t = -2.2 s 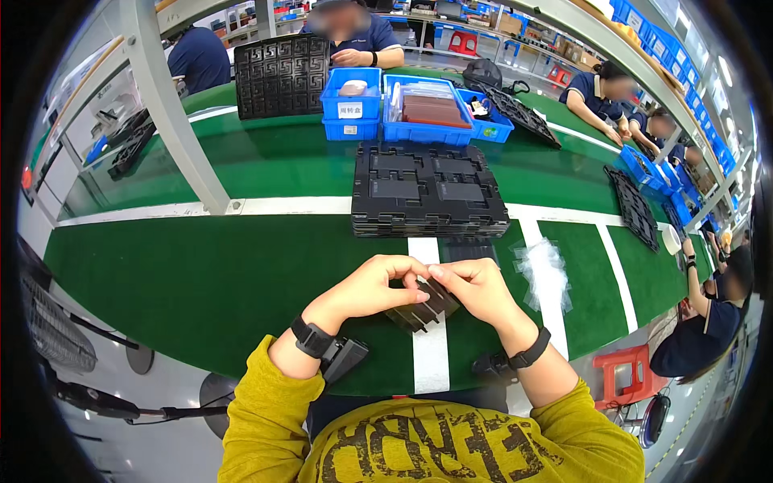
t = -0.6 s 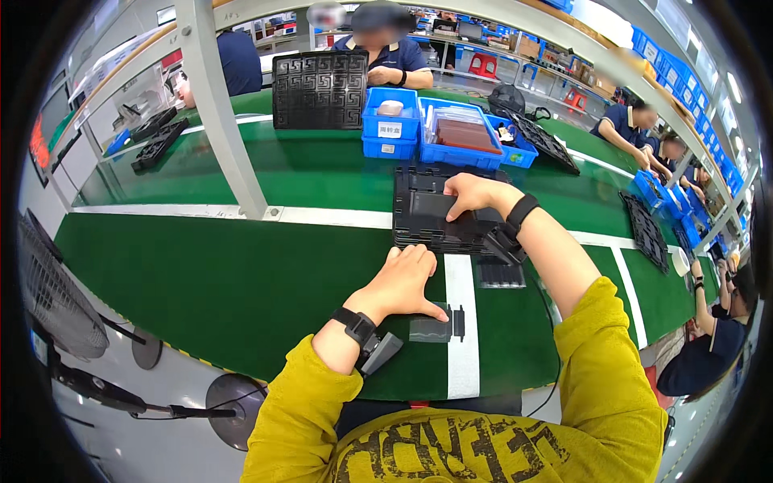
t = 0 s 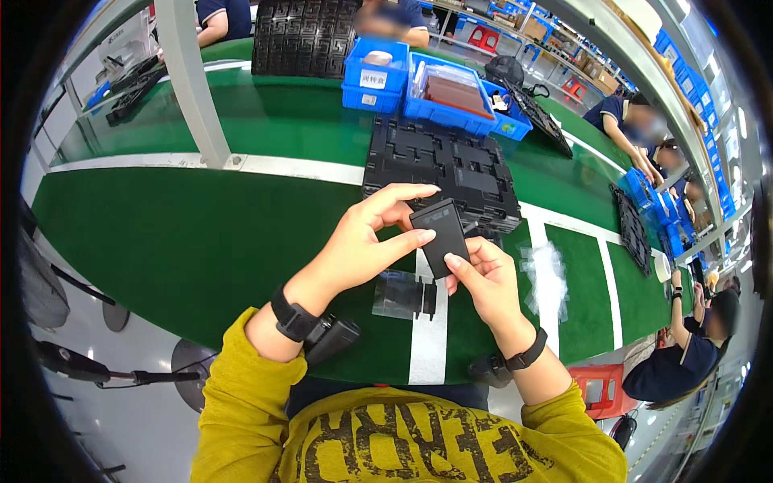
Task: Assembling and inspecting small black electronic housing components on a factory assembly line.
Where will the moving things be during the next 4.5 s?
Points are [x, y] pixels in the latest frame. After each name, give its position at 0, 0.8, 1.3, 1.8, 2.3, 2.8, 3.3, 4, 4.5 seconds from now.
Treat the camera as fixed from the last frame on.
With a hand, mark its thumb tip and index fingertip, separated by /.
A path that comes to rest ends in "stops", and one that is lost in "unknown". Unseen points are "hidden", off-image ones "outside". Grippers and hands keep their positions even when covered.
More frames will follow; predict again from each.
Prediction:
flat black rectangular battery: [441, 238] [440, 257] [449, 267] [443, 274] [447, 273] [446, 272] [440, 271] [447, 269] [447, 267]
left hand: [422, 235]/[428, 196] [417, 239]/[439, 217] [438, 269]/[442, 229] [434, 275]/[440, 239] [437, 272]/[445, 237] [435, 271]/[448, 221] [428, 269]/[450, 232] [420, 233]/[458, 234] [424, 222]/[447, 193]
right hand: [448, 259]/[447, 254] [444, 283]/[438, 276] [457, 263]/[463, 233] [453, 271]/[460, 241] [456, 274]/[461, 239] [459, 278]/[468, 230] [442, 293]/[441, 299] [438, 291]/[434, 305] [440, 286]/[441, 298]

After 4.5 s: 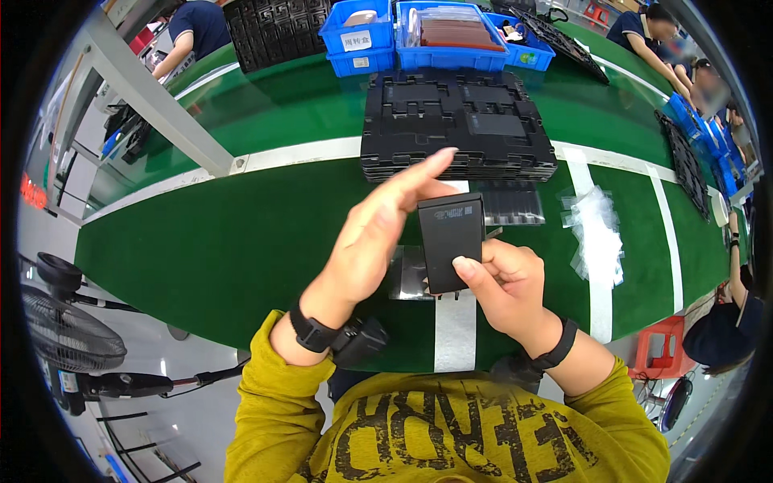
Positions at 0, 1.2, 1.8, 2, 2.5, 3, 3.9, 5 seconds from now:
flat black rectangular battery: [452, 243] [445, 252] [452, 245] [449, 244] [466, 254] [495, 240] [490, 281] [489, 280]
left hand: [401, 197]/[441, 149] [410, 215]/[439, 189] [430, 251]/[427, 145] [427, 249]/[428, 155] [438, 257]/[447, 153] [415, 323]/[442, 284] [416, 341]/[443, 302] unknown
right hand: [454, 262]/[458, 274] [451, 269]/[457, 276] [467, 262]/[464, 264] [495, 250]/[453, 234] [511, 262]/[448, 249] [515, 269]/[502, 241] [514, 296]/[493, 275] [514, 295]/[493, 273]

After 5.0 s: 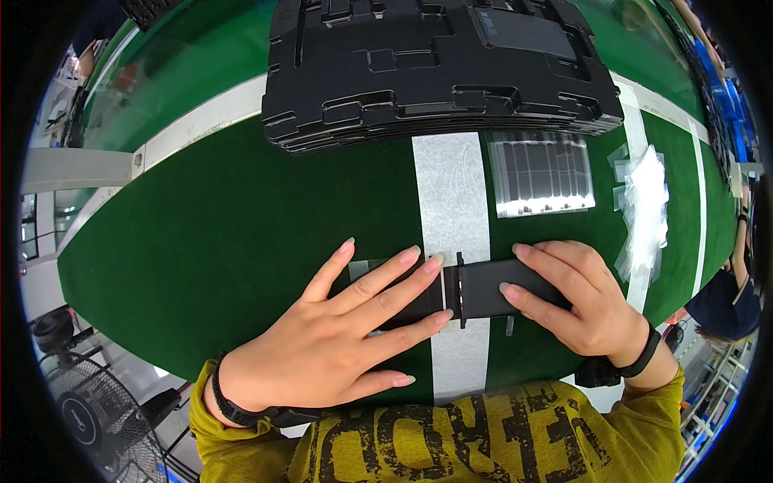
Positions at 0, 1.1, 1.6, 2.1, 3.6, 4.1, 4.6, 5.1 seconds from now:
flat black rectangular battery: [507, 287] [507, 278] [511, 269] [578, 272] [479, 343] [483, 369] [489, 364] [483, 295]
clear sheet of black adhesive strips: [411, 292] [425, 282] [425, 276] [419, 381] stops
right hand: [540, 307]/[516, 283] [538, 302]/[514, 276] [538, 291]/[516, 274] [640, 301]/[527, 276] [564, 330]/[564, 331] [538, 369]/[549, 374] [534, 339]/[545, 333] [572, 307]/[528, 289]

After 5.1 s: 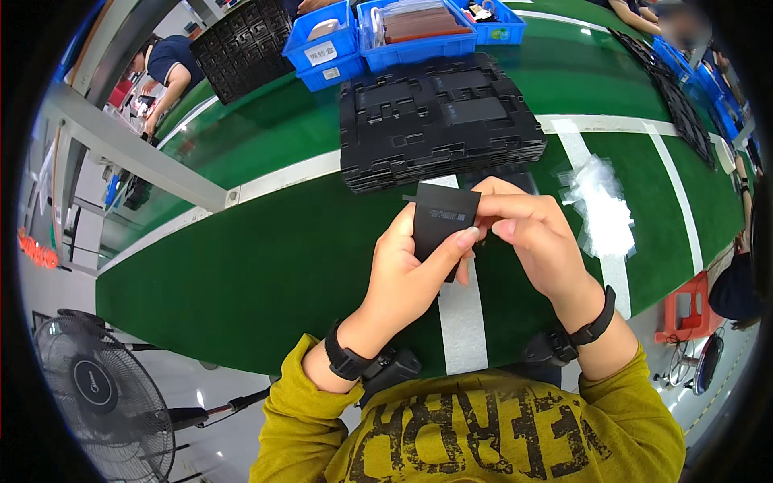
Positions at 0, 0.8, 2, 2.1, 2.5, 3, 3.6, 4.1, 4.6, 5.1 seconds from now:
flat black rectangular battery: [443, 232] [457, 203] [478, 234] [481, 235] [471, 231] [456, 248] [455, 257] [458, 258] [458, 261] [433, 229]
left hand: [469, 233]/[462, 218] [430, 223]/[415, 188] [458, 252]/[451, 245] [461, 253]/[454, 247] [437, 233]/[429, 220] [436, 225]/[428, 236] [422, 224]/[404, 237] [422, 221]/[403, 236] [436, 228]/[410, 178] [428, 230]/[415, 239]
right hand: [495, 231]/[463, 222] [467, 229]/[482, 238] [492, 202]/[496, 210] [487, 208]/[494, 217] [484, 218]/[491, 218] [465, 235]/[476, 229] [465, 244]/[482, 242] [469, 244]/[484, 242] [469, 247]/[485, 244] [456, 253]/[461, 240]

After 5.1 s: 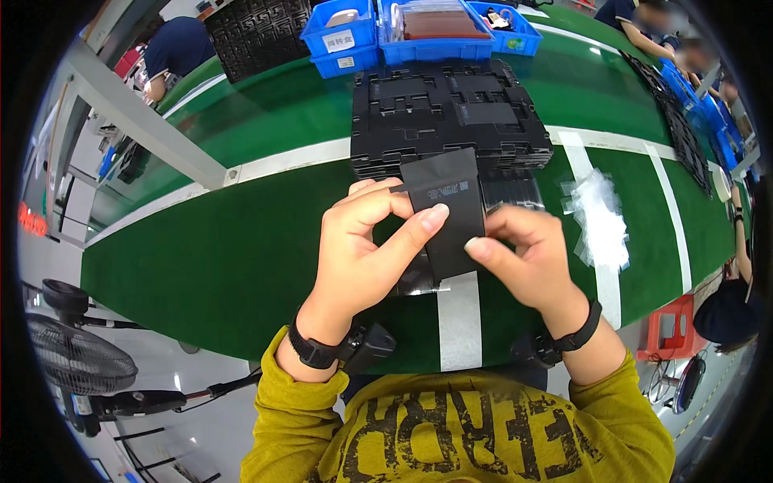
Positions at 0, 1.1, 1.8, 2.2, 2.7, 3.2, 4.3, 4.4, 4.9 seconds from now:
flat black rectangular battery: [447, 220] [447, 230] [435, 274] [442, 253] [453, 230] [456, 242] [463, 233] [466, 229] [449, 248]
left hand: [443, 219]/[429, 227] [445, 223]/[448, 174] [302, 198]/[453, 239] [271, 229]/[465, 185] [449, 245]/[459, 167] [442, 234]/[451, 182] [487, 303]/[457, 175] [485, 323]/[470, 190] [440, 250]/[424, 184]
right hand: [468, 246]/[472, 234] [467, 241]/[461, 230] [455, 266]/[452, 273] [463, 260]/[453, 248] [472, 238]/[462, 228] [466, 242]/[457, 228] [478, 227]/[461, 221] [482, 225]/[465, 219] [470, 239]/[430, 254]

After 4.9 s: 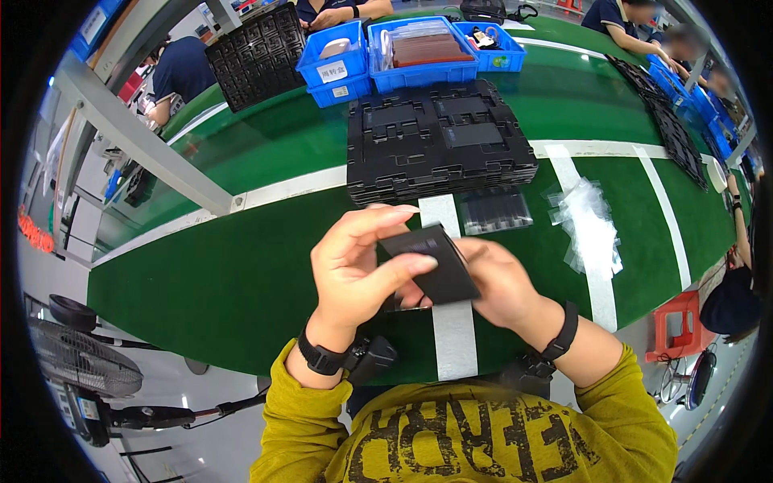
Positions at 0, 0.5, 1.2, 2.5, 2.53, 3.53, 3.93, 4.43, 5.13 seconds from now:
flat black rectangular battery: [432, 264] [415, 254] [411, 251] [395, 143] [395, 143] stops
clear sheet of black adhesive strips: [408, 298] [408, 298] [408, 298] [408, 298] [408, 298] [416, 269] [431, 295] [439, 297] [444, 296]
small clear backing film strip: hidden hidden hidden hidden hidden hidden [450, 291] [579, 206] hidden
left hand: [426, 267]/[407, 208] [405, 245]/[415, 204] [416, 245]/[419, 174] [433, 314]/[425, 247] [433, 313]/[426, 247] [422, 284]/[404, 214] [421, 277]/[416, 231] [429, 280]/[420, 238] [431, 282]/[404, 227]
right hand: [455, 256]/[420, 272] [437, 279]/[431, 270] [440, 275]/[429, 273] [415, 129]/[428, 141] [413, 130]/[428, 141] [456, 259]/[461, 249] [442, 277]/[457, 265] [576, 229]/[585, 227] [575, 187]/[578, 185]

